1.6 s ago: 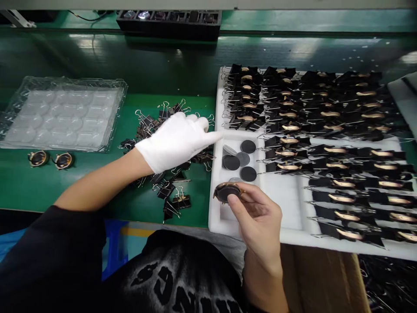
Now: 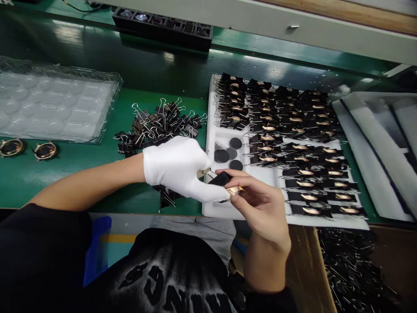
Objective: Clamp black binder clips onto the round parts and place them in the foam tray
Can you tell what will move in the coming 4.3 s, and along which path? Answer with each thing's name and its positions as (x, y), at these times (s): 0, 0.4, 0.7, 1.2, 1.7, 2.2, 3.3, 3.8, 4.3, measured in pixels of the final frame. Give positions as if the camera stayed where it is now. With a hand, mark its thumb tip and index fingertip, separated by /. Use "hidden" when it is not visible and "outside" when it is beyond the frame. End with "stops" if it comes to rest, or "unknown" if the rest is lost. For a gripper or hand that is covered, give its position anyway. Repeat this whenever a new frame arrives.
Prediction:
rose-gold round watch case: (234, 190) (250, 160) (251, 154) (250, 154) (240, 163) (230, 170) (237, 183) (239, 185) (242, 175)
dark round pad: (240, 170) (251, 163) (252, 157) (252, 155) (242, 164) (231, 172) hidden hidden hidden
black binder clip: (220, 179) (227, 160) (234, 158) (233, 156) (231, 175) (224, 185) (248, 188) (249, 189) (257, 181)
black binder clip: hidden hidden hidden hidden hidden (224, 157) (227, 176) (229, 177) (228, 171)
left hand: (224, 193)/(188, 173) (220, 163)/(196, 161) (223, 157)/(200, 161) (219, 142)/(203, 158) (205, 145)/(196, 146) (221, 150)/(201, 159) (217, 170)/(192, 167) (219, 172)/(200, 172) (230, 167)/(219, 177)
right hand: (225, 192)/(224, 189) (253, 161)/(249, 160) (253, 154)/(244, 149) (258, 153)/(249, 149) (246, 159)/(236, 159) (230, 170)/(225, 164) (225, 185)/(227, 181) (225, 185)/(228, 185) (258, 178)/(279, 159)

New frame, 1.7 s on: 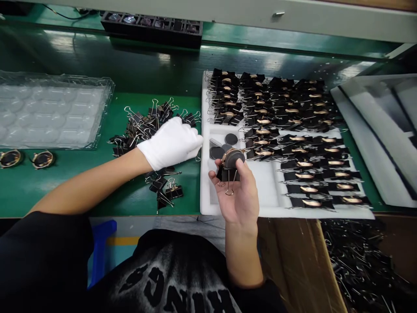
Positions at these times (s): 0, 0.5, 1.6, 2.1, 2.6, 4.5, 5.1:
rose-gold round watch case: (233, 159) (223, 167) (231, 180) (234, 181) (236, 171) (265, 167) (265, 167)
rose-gold round watch case: (43, 160) (43, 160) (43, 160) (43, 160) (43, 160) (43, 160) (70, 170)
dark round pad: (235, 160) (223, 169) hidden hidden hidden hidden hidden
black binder clip: (226, 172) (218, 183) (244, 184) (245, 185) (252, 177) (278, 168) (278, 168)
black binder clip: hidden (216, 155) (219, 174) (222, 174) (221, 168) (253, 167) (253, 167)
left hand: (199, 144)/(190, 145) (212, 147)/(194, 158) (209, 168)/(183, 167) (211, 169)/(194, 171) (221, 164)/(212, 175) outside/(12, 137) (82, 173)/(79, 173)
right hand: (238, 155)/(229, 155) (222, 167)/(217, 162) (219, 183)/(221, 179) (219, 183)/(223, 182) (252, 173)/(272, 152) (239, 198)/(239, 192) (221, 183)/(218, 172)

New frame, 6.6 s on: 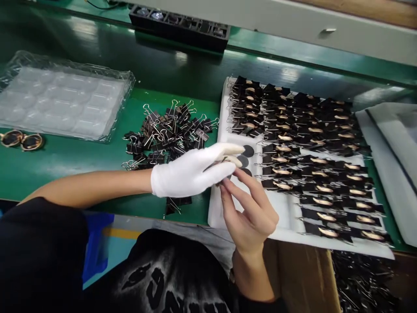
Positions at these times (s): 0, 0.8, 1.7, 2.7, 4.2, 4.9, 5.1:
rose-gold round watch case: (228, 165) (247, 187) (234, 191) (228, 197) (270, 196) (228, 206) (227, 207)
dark round pad: hidden (247, 190) (241, 193) (230, 202) hidden (232, 212) (231, 212)
black binder clip: hidden hidden (219, 168) (215, 180) (256, 206) hidden hidden
left hand: (231, 165)/(247, 151) (183, 173)/(168, 165) (224, 161)/(219, 162) (209, 183)/(181, 174) (200, 161)/(184, 163) (210, 195)/(185, 176) (214, 196)/(187, 177)
right hand: (224, 190)/(220, 182) (249, 192)/(245, 190) (235, 192)/(233, 183) (233, 198)/(227, 193) (283, 193)/(270, 197) (215, 210)/(216, 201) (215, 209)/(215, 203)

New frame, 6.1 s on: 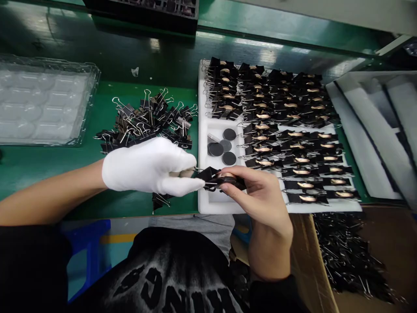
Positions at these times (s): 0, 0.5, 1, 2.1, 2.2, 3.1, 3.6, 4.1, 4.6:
rose-gold round watch case: (226, 179) (219, 176) (220, 165) (273, 175) (267, 176) stops
rose-gold round watch case: outside outside outside outside outside outside outside (44, 166) (88, 161)
black binder clip: (240, 183) (233, 182) (233, 168) (282, 176) stops
black binder clip: (209, 177) (206, 174) (205, 163) (260, 173) (255, 176) stops
left hand: (195, 180)/(172, 181) (197, 177)/(180, 176) (207, 158)/(202, 163) (253, 176)/(251, 164) (247, 180)/(246, 162) (145, 125)/(139, 117) (1, 165)/outside (55, 173)/(47, 161) (91, 171)/(88, 153)
right hand: (218, 184)/(216, 177) (216, 182)/(210, 172) (220, 187)/(260, 144) (233, 210)/(227, 202) (232, 209)/(227, 202) (236, 204)/(233, 202) (224, 171)/(215, 151) (227, 177)/(214, 157) unknown

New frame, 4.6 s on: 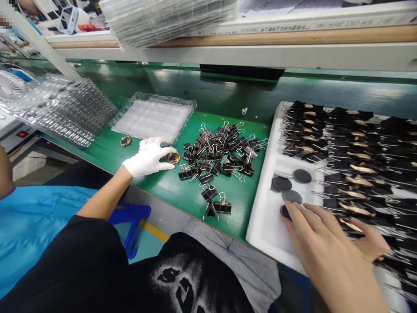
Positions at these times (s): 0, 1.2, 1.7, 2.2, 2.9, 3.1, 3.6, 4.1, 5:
rose-gold round watch case: (173, 157) (275, 202) (284, 214) (287, 208) (283, 209) (301, 205) (312, 206) (305, 209) (315, 209)
dark round pad: hidden (277, 205) (284, 218) (289, 213) (282, 213) (301, 209) (312, 210) (305, 212) (318, 212)
black binder clip: hidden hidden hidden (275, 186) (276, 195) (276, 192) (279, 202) (277, 206) (299, 217)
left hand: (172, 165)/(174, 152) (274, 216)/(291, 196) (241, 169)/(234, 158) (266, 172)/(255, 174) (261, 199)/(232, 184) (257, 194)/(233, 182) (259, 205)/(233, 192) (261, 212)/(233, 196) (249, 165)/(239, 167)

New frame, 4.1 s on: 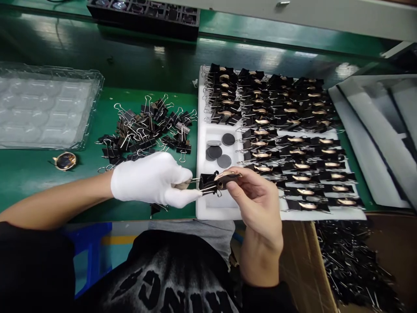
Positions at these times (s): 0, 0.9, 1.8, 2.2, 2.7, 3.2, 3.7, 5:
rose-gold round watch case: (227, 177) (233, 175) (178, 178) (171, 175) (169, 179) (197, 173) (250, 203) (276, 211)
dark round pad: (227, 180) (235, 176) (176, 182) (169, 178) hidden hidden hidden hidden
black binder clip: (208, 183) (223, 187) hidden hidden hidden (209, 181) (262, 206) (287, 218)
black binder clip: hidden hidden hidden (154, 160) (173, 163) (190, 165) (233, 200) (261, 207)
left hand: (196, 194)/(167, 190) (181, 147)/(173, 151) unknown
right hand: (224, 180)/(224, 173) (234, 173)/(226, 177) (170, 183)/(168, 168) (163, 178)/(161, 169) (156, 179)/(156, 182) (191, 185)/(216, 156) (254, 211)/(260, 193) (312, 207)/(275, 209)

